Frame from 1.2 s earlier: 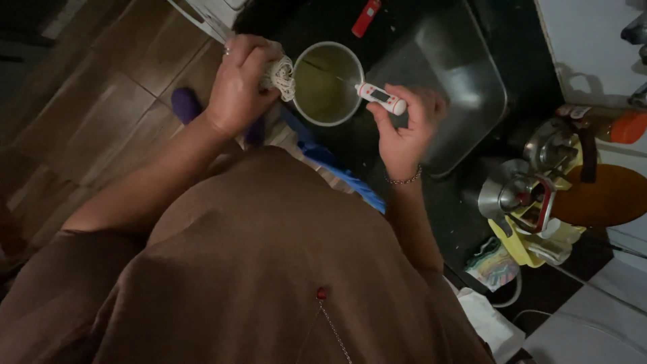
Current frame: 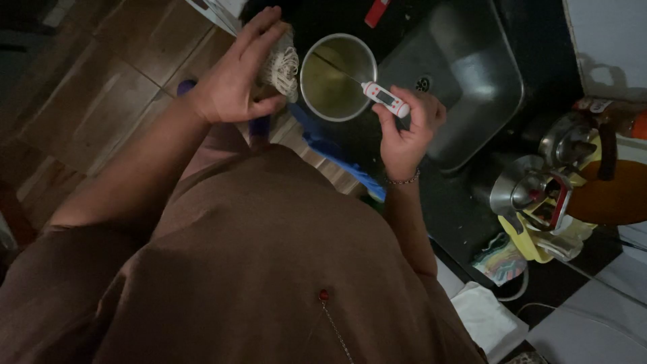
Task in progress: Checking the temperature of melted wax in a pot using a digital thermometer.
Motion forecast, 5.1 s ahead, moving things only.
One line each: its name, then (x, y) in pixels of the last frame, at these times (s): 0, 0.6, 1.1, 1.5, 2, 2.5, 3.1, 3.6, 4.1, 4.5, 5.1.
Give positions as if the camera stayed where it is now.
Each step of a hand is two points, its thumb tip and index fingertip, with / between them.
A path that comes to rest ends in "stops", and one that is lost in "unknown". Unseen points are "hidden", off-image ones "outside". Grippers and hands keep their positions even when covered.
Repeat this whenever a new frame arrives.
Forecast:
small metal pot: (339, 78) (339, 78) (339, 78) (339, 78) (335, 79) (332, 76) (327, 98) (328, 108) (320, 103) (318, 101) (306, 101)
white digital probe thermometer: (382, 97) (381, 98) (379, 101) (380, 102) (378, 101) (390, 110) (373, 128) (369, 142) (357, 120) (360, 109) (355, 99)
cream knitted cloth: (282, 67) (254, 51) (277, 63) (280, 63) (285, 68) (282, 66) (275, 88) (278, 97) (263, 98) (259, 101) (252, 117)
left hand: (283, 100)/(281, 25) (247, 62)/(251, 22) (276, 97)/(279, 25) (274, 93)/(279, 26) (284, 84)/(290, 44) (277, 87)/(279, 45) (267, 101)/(269, 73) (270, 107)/(274, 84) (266, 108)/(257, 87) (262, 112)/(249, 92) (260, 124)/(244, 112)
right hand: (374, 105)/(393, 91) (372, 106)/(393, 92) (371, 109)/(391, 94) (371, 109)/(390, 95) (370, 109)/(389, 95) (382, 114)/(399, 105) (366, 131)/(381, 125) (362, 143)/(376, 135) (349, 126)/(369, 112) (351, 121)/(376, 95) (380, 124)/(383, 61)

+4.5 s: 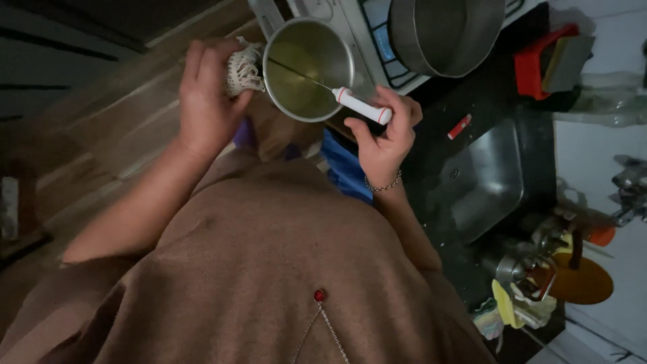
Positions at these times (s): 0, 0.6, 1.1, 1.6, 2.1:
small metal pot: (308, 70) (294, 71) (264, 65) (222, 70) (166, 110)
white digital probe thermometer: (358, 104) (353, 87) (329, 79) (296, 75) (251, 97)
cream knitted cloth: (244, 70) (233, 88) (199, 99) (160, 113) (123, 166)
left hand: (246, 87)/(232, 52) (242, 102)/(223, 77) (210, 109)/(189, 87) (177, 127)/(152, 108) (137, 167)/(103, 160)
right hand: (346, 117)/(378, 89) (378, 118)/(391, 52) (343, 68)/(331, 63) (368, 36)/(351, 30) outside

